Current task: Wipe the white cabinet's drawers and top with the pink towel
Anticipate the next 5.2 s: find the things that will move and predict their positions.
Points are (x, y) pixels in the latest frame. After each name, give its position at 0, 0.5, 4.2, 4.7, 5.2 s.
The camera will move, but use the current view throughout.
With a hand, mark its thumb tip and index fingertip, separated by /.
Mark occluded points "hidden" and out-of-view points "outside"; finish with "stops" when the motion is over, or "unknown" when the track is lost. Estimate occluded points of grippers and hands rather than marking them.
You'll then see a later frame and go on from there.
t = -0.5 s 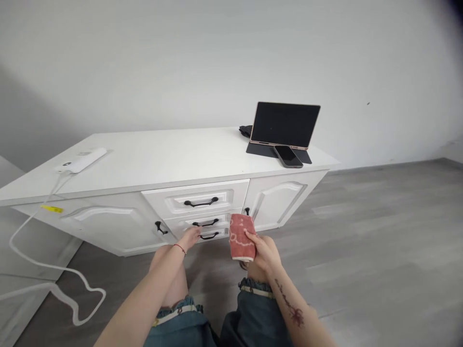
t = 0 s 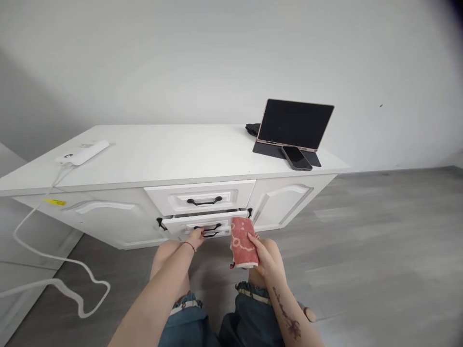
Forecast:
pink patterned towel: (244, 242) (254, 254) hidden (225, 251) (220, 247)
white drawer with black handle: (207, 226) (205, 245) (205, 272) stops
left hand: (203, 221)/(205, 222) (204, 252)/(204, 248) (205, 276)/(203, 271) (206, 277)/(202, 272) (206, 280)/(203, 273)
right hand: (247, 234)/(239, 238) (253, 246)/(244, 246) unknown

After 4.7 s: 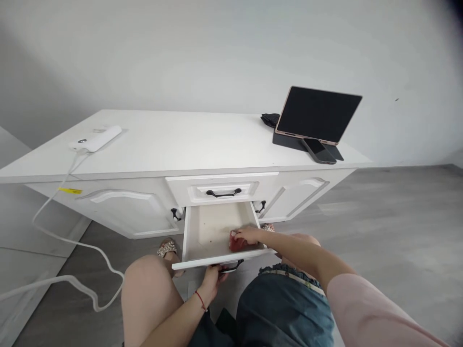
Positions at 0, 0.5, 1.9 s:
pink patterned towel: (239, 242) (242, 238) (244, 256)
left hand: (223, 266)/(220, 262) (226, 269)/(222, 263) (226, 273)/(218, 278)
right hand: (246, 244)/(236, 242) (252, 235)/(240, 233) (246, 273)/(245, 253)

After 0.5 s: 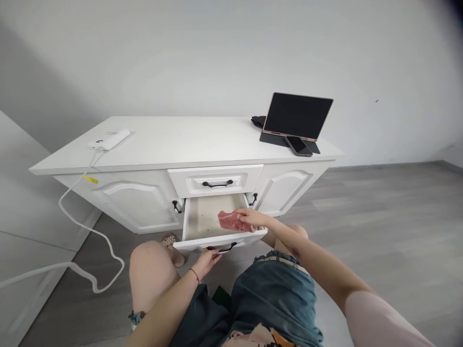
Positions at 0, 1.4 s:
pink patterned towel: (233, 221) (235, 237)
left hand: (220, 250)/(217, 245) (220, 253)/(213, 257)
right hand: (241, 217)/(232, 217) (236, 250)/(236, 234)

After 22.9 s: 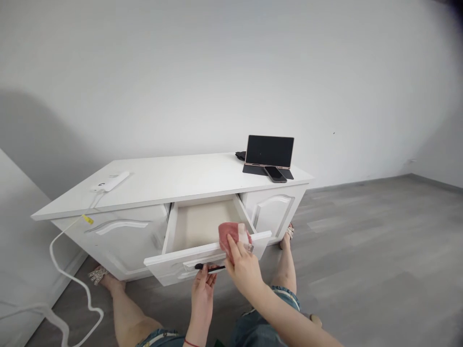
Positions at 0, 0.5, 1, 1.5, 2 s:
pink patterned towel: (232, 238) (155, 263) (196, 261) (250, 262) hidden
right hand: (234, 255)/(232, 235) (158, 287)/(145, 275) (203, 274)/(194, 270) (242, 272)/(236, 257) unknown

